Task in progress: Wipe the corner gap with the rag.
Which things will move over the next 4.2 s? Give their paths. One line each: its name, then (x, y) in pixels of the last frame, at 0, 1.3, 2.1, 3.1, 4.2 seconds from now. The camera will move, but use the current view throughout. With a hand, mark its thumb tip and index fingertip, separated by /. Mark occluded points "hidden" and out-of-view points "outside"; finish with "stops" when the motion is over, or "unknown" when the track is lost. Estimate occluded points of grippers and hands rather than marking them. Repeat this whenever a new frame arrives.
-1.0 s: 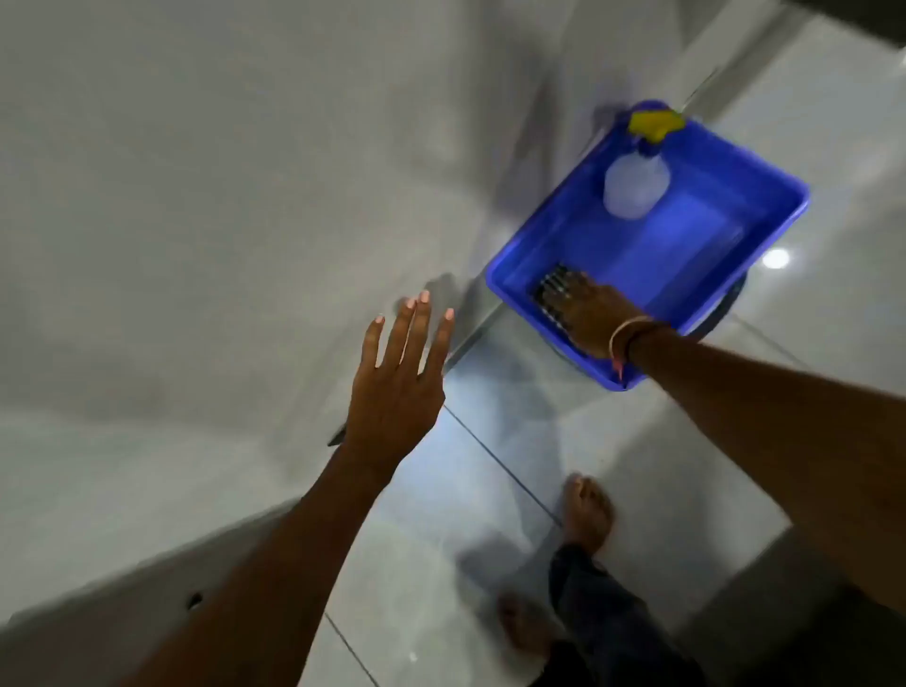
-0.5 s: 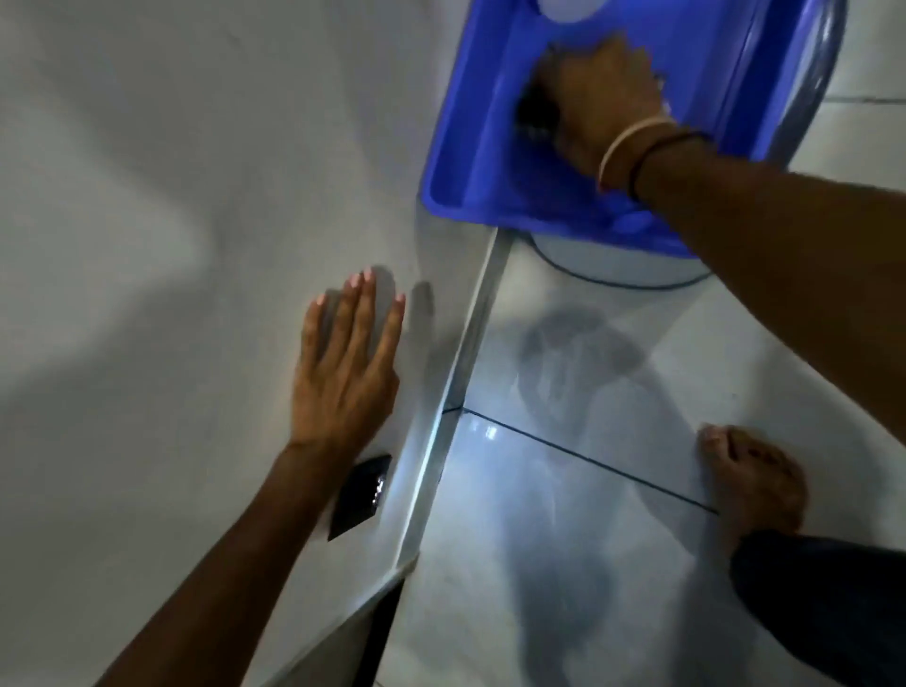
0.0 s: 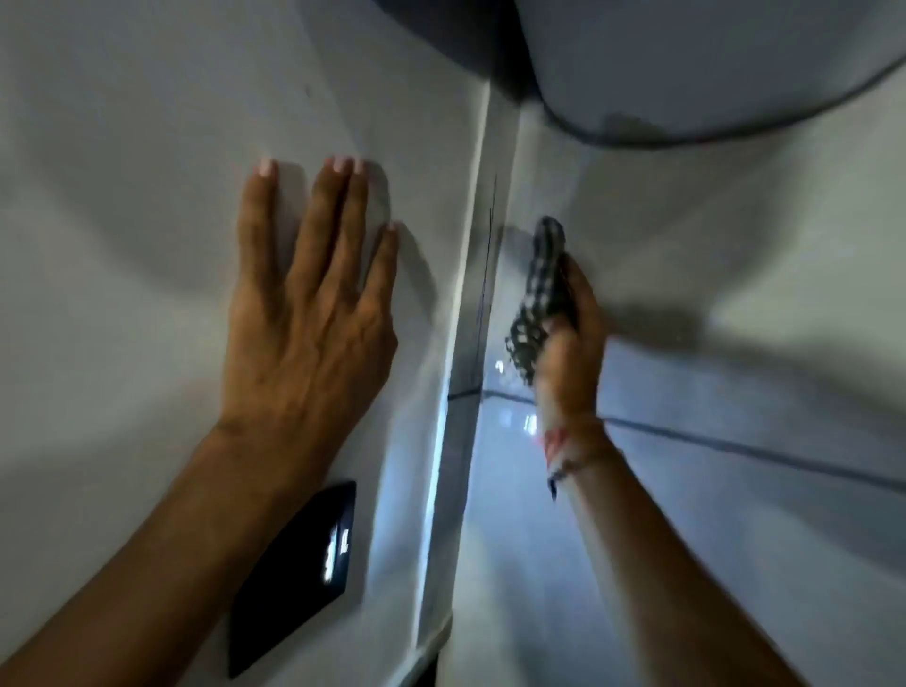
black and white checkered rag: (538, 302) (476, 317) (443, 593) (427, 646) (499, 188)
left hand: (367, 297)/(376, 193) (376, 302)/(389, 220) (379, 433)/(342, 344) (316, 591)/(257, 505) (376, 416)/(333, 317)
right hand: (551, 293)/(560, 248) (450, 325)/(478, 278) (411, 628)/(446, 535) (372, 686)/(420, 608) (472, 204)/(506, 171)

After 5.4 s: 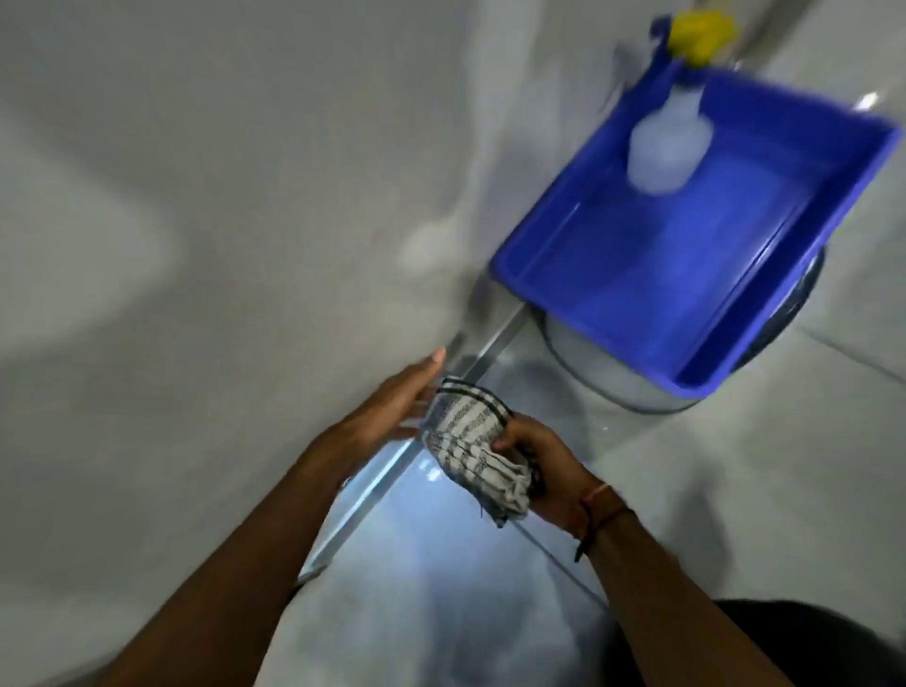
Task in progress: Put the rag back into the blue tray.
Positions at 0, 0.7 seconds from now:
black and white checkered rag: (476, 449) (603, 283)
left hand: (446, 356)/(463, 372) (572, 262)/(556, 247)
right hand: (493, 447)/(458, 429) (616, 294)/(633, 281)

